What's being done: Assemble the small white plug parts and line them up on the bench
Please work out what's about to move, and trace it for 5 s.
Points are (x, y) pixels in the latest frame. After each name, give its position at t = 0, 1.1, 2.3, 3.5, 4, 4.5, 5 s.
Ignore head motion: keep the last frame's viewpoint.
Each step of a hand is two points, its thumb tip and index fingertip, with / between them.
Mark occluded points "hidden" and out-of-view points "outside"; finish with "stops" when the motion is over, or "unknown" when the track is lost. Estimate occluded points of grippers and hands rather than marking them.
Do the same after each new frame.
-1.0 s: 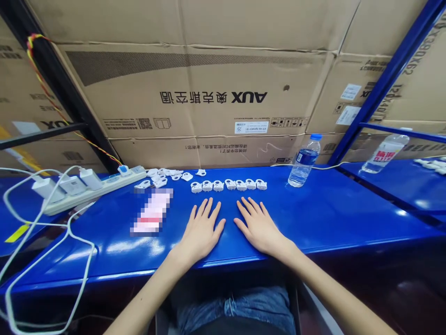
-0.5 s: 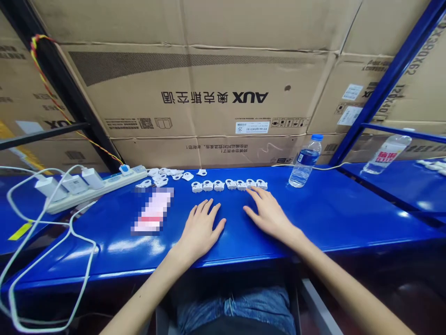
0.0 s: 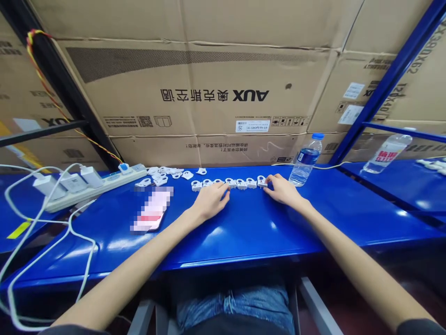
small white plug part: (262, 181) (230, 187) (261, 181) stops
small white plug part: (252, 183) (252, 183) (252, 183) (233, 190) (233, 191) (253, 177) (252, 183)
right hand: (265, 188)/(265, 184) (236, 194)/(229, 186) (256, 186)/(254, 173) (234, 200)/(227, 182) (234, 200)/(227, 185) (252, 184)/(252, 172) (254, 187)/(248, 177)

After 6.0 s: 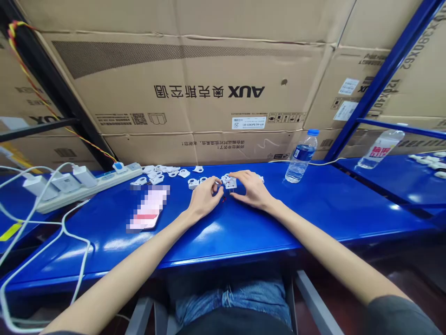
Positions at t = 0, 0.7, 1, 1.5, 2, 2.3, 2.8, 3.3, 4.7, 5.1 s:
left hand: (220, 188)/(222, 187) (223, 188)/(223, 190) (223, 189)/(223, 191) (225, 195)/(224, 198) (216, 186)/(218, 190) (216, 184)/(217, 187) (218, 183)/(217, 187) (221, 187)/(220, 191) (207, 182)/(207, 184) (209, 181)/(209, 183)
right hand: (231, 192)/(226, 177) (229, 195)/(224, 183) (233, 189)/(230, 174) (239, 187)/(237, 173) (230, 186)/(228, 180) (228, 187)/(227, 182) (227, 190)/(224, 184) (229, 187)/(228, 181) (219, 186)/(219, 184) (220, 183)/(218, 182)

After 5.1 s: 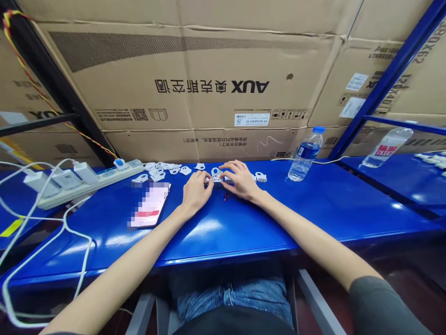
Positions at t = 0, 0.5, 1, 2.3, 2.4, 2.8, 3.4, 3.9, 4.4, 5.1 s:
small white plug part: (206, 179) (206, 179) (206, 179) (206, 179) (206, 179) (206, 179) (217, 171) (217, 174) (224, 170) (207, 177)
left hand: (211, 178)/(211, 181) (213, 179)/(214, 179) (213, 178)/(214, 179) (198, 167)/(201, 173) (195, 167)/(199, 172) (199, 171)/(199, 170) (215, 178)/(214, 178) (214, 178)/(214, 179) (222, 193)/(223, 194) (218, 188)/(210, 199)
right hand: (222, 181)/(220, 180) (222, 181)/(220, 180) (222, 181)/(220, 180) (213, 184)/(213, 177) (209, 185)/(210, 179) (209, 181)/(208, 179) (224, 177)/(222, 176) (224, 178)/(220, 177) (229, 174)/(227, 173) (209, 178)/(210, 178)

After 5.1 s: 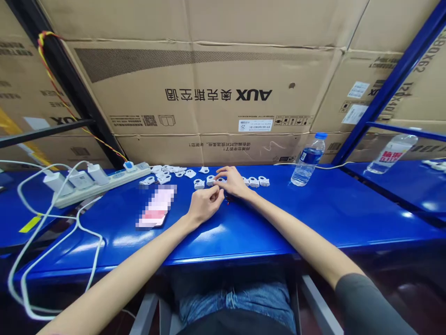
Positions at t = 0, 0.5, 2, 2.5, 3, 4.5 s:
small white plug part: (199, 184) (199, 184) (219, 181) (228, 173) (213, 181) (201, 183)
left hand: (222, 191)/(215, 201) (227, 200)/(219, 211) (217, 185)/(218, 186) (226, 196)/(226, 197) (228, 200)/(227, 203) (227, 199)/(224, 200)
right hand: (214, 182)/(214, 181) (207, 184)/(207, 180) (227, 185)/(224, 185) (233, 179)/(232, 177) (217, 179)/(218, 177) (234, 202)/(234, 187)

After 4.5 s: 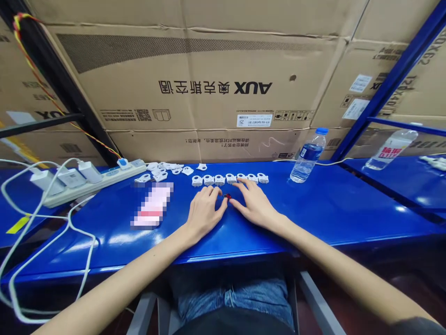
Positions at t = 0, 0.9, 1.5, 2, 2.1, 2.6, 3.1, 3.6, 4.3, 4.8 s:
left hand: (224, 197)/(221, 198) (228, 222)/(218, 199) (180, 196)/(192, 183) (204, 197)/(200, 186) (216, 195)/(209, 179) (215, 211)/(207, 196) (214, 209)/(203, 191) (212, 208)/(194, 187) (226, 197)/(229, 190) (225, 199)/(229, 196)
right hand: (231, 200)/(232, 185) (238, 215)/(241, 192) (292, 190)/(264, 172) (269, 190)/(257, 182) (261, 182)/(253, 173) (224, 212)/(234, 194) unknown

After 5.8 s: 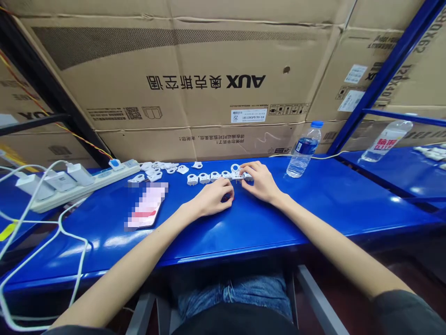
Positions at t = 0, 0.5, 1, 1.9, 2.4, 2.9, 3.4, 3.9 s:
small white plug part: (236, 172) (232, 176) (229, 176) (229, 175) (230, 172) (259, 170) (257, 174) (256, 175)
left hand: (231, 199)/(232, 201) (228, 175)/(228, 176) (226, 175)/(226, 178) (227, 174)/(224, 175) (221, 168)/(216, 167) (223, 193)/(230, 193) (224, 190)/(229, 189) (226, 186)/(227, 176)
right hand: (244, 180)/(239, 176) (239, 182)/(234, 178) (237, 181)/(232, 178) (237, 180)/(231, 179) (238, 178)/(235, 175) (264, 171)/(263, 169) (263, 178)/(261, 175) (262, 178)/(261, 175)

